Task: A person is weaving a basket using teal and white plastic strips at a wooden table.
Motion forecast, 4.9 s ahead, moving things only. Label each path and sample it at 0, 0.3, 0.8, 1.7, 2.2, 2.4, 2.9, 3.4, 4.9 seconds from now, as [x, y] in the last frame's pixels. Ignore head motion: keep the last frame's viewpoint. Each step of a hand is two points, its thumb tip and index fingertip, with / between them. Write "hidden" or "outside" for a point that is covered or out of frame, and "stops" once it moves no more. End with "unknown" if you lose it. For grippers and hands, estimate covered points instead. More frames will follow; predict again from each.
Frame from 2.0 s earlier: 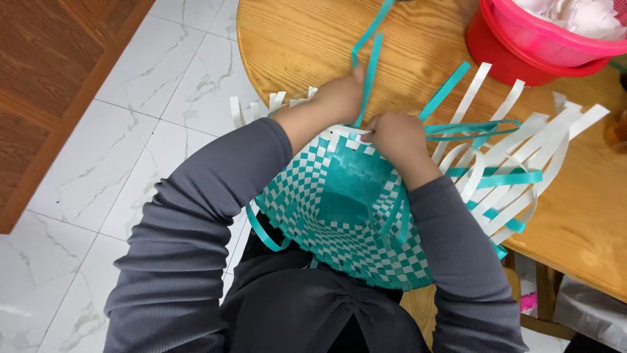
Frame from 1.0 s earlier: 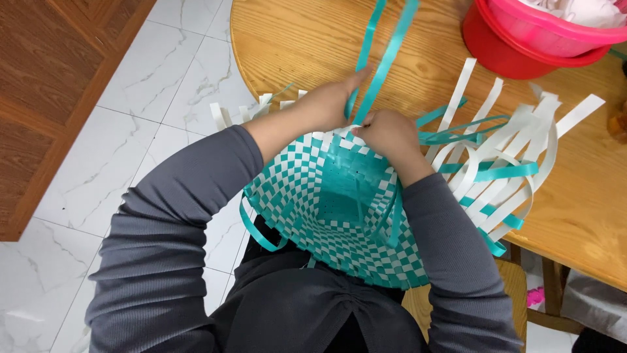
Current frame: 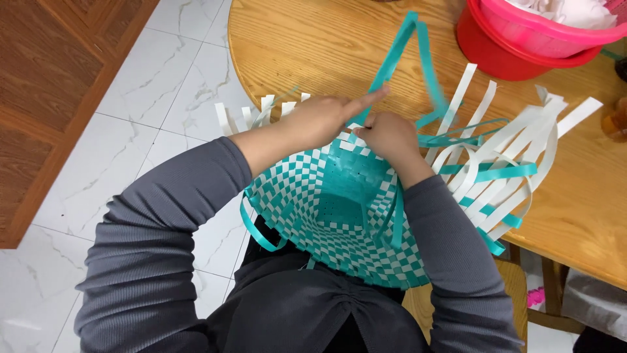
left hand: [340, 129]/[382, 92] [329, 115]/[371, 67] [344, 128]/[363, 93] [322, 123]/[326, 117] [328, 110]/[336, 106] [325, 111]/[336, 104] [318, 116]/[321, 122] [326, 118]/[328, 114] [328, 115]/[328, 111]
right hand: [357, 131]/[363, 135] [351, 132]/[371, 145] [343, 129]/[351, 130] [341, 128]/[355, 138] [344, 130]/[359, 140] [344, 129]/[360, 140] [344, 128]/[362, 139] stops

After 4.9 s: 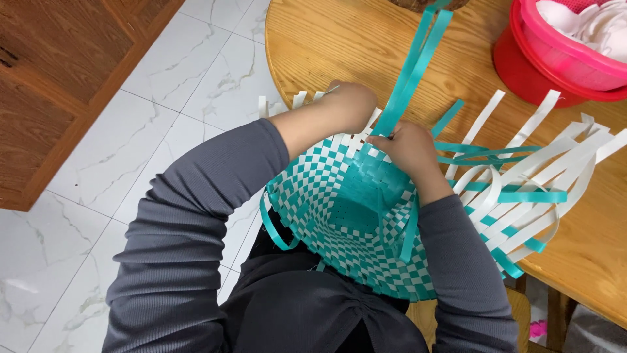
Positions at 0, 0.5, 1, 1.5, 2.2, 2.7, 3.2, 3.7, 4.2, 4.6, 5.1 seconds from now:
left hand: [355, 120]/[355, 116] [366, 117]/[365, 116] [353, 112]/[354, 109] [346, 113]/[356, 124] [338, 121]/[353, 104] [351, 114]/[359, 120] [369, 109]/[374, 114] [368, 133]/[359, 118] [355, 131]/[355, 118] [348, 124]/[352, 116] [353, 132]/[357, 128]

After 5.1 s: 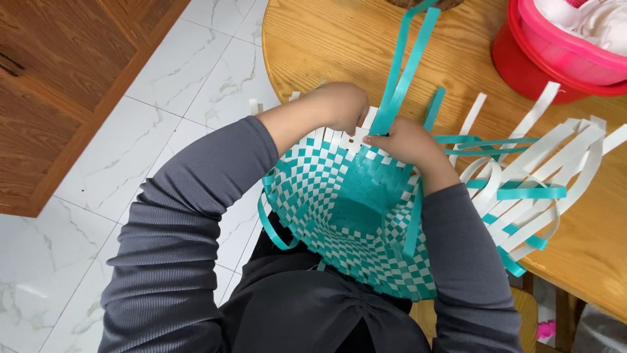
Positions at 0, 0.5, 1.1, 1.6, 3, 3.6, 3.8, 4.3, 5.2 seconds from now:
left hand: [351, 131]/[355, 128] [348, 134]/[350, 124] [345, 130]/[353, 128] [349, 133]/[357, 130] [343, 141]/[342, 127] [340, 140]/[346, 123] [339, 144]/[342, 127] [339, 140]/[341, 128] [361, 141]/[354, 130]
right hand: [363, 131]/[379, 146] [350, 140]/[364, 134] [348, 132]/[357, 126] [352, 133]/[357, 125] [350, 122]/[371, 138] [354, 124]/[375, 140] [352, 126]/[375, 141] [354, 128]/[379, 140] [363, 135]/[374, 138]

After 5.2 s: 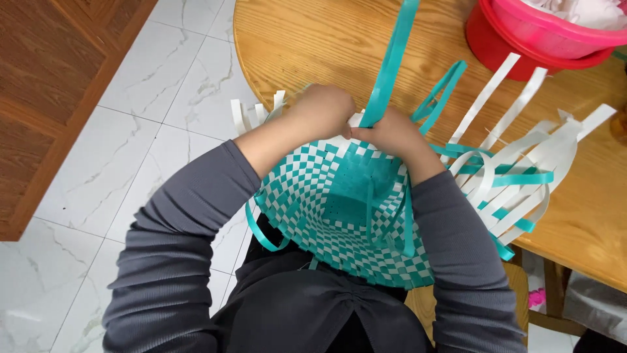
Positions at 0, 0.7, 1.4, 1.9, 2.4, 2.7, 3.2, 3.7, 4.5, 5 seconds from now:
teal and white woven basket: [351, 206] [361, 203] [363, 200] [360, 203] [359, 202] [361, 200] [359, 206] stops
left hand: [346, 136]/[339, 125] [341, 126]/[326, 129] [335, 124]/[319, 131] [346, 137]/[344, 137] [346, 127]/[347, 122] [346, 126]/[349, 123] [345, 129]/[347, 126] [345, 130]/[348, 126] [343, 128]/[345, 124] [339, 129]/[338, 125]
right hand: [347, 131]/[359, 132] [456, 140]/[428, 123] [559, 288]/[546, 288] [432, 179]/[439, 133] [386, 110]/[400, 111] [388, 144]/[403, 125] [368, 113]/[369, 104] [373, 88]/[372, 96] [380, 96]/[385, 123] [379, 91]/[377, 104]

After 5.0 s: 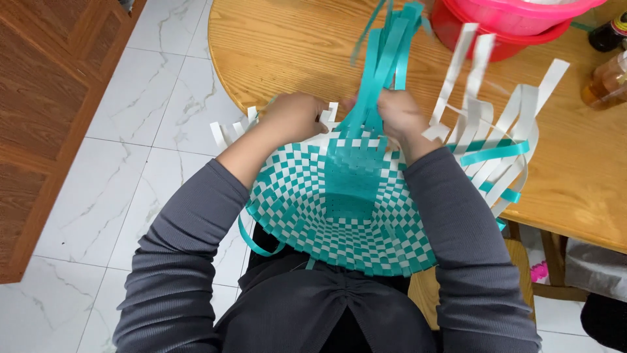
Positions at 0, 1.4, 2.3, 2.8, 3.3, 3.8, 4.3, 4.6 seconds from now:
teal and white woven basket: [349, 200] [347, 201] [350, 202] [349, 202] [351, 203] [352, 192] [331, 164] [346, 174]
left hand: [323, 129]/[322, 126] [325, 138]/[320, 128] [323, 131]/[315, 132] [324, 124]/[328, 109] [355, 137]/[365, 121] [361, 147]/[360, 137] [338, 116]/[339, 113] [344, 118]/[341, 112]
right hand: [357, 89]/[357, 101] [344, 88]/[350, 89] [379, 91]/[377, 97] [382, 88]/[381, 96] [369, 72]/[361, 87] [365, 83]/[356, 89] unknown

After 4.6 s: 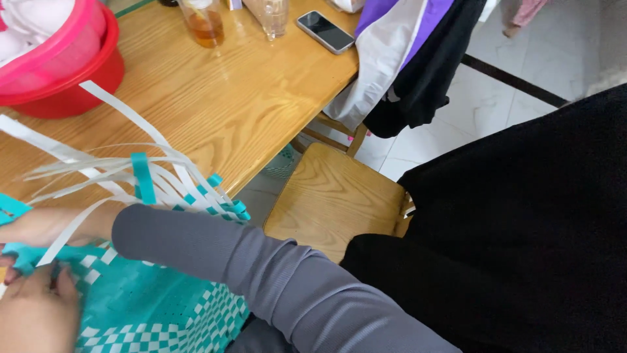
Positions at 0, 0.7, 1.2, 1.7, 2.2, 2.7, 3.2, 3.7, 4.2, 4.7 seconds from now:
teal and white woven basket: [137, 296] [134, 301] [136, 302] [129, 326] [148, 325] [147, 325] [145, 328] [135, 338] [136, 337] [153, 322]
left hand: [66, 271]/[56, 270] [69, 261]/[68, 270] [62, 268]/[61, 282] [55, 283]/[50, 297] outside outside/[2, 327] outside outside [15, 342]/[1, 348] [25, 318]/[7, 333]
right hand: outside/[6, 262] outside outside [9, 230]/[9, 244] [50, 209]/[56, 215] outside/[10, 253] outside/[17, 251] outside/[12, 253] outside/[15, 258] outside/[6, 255]

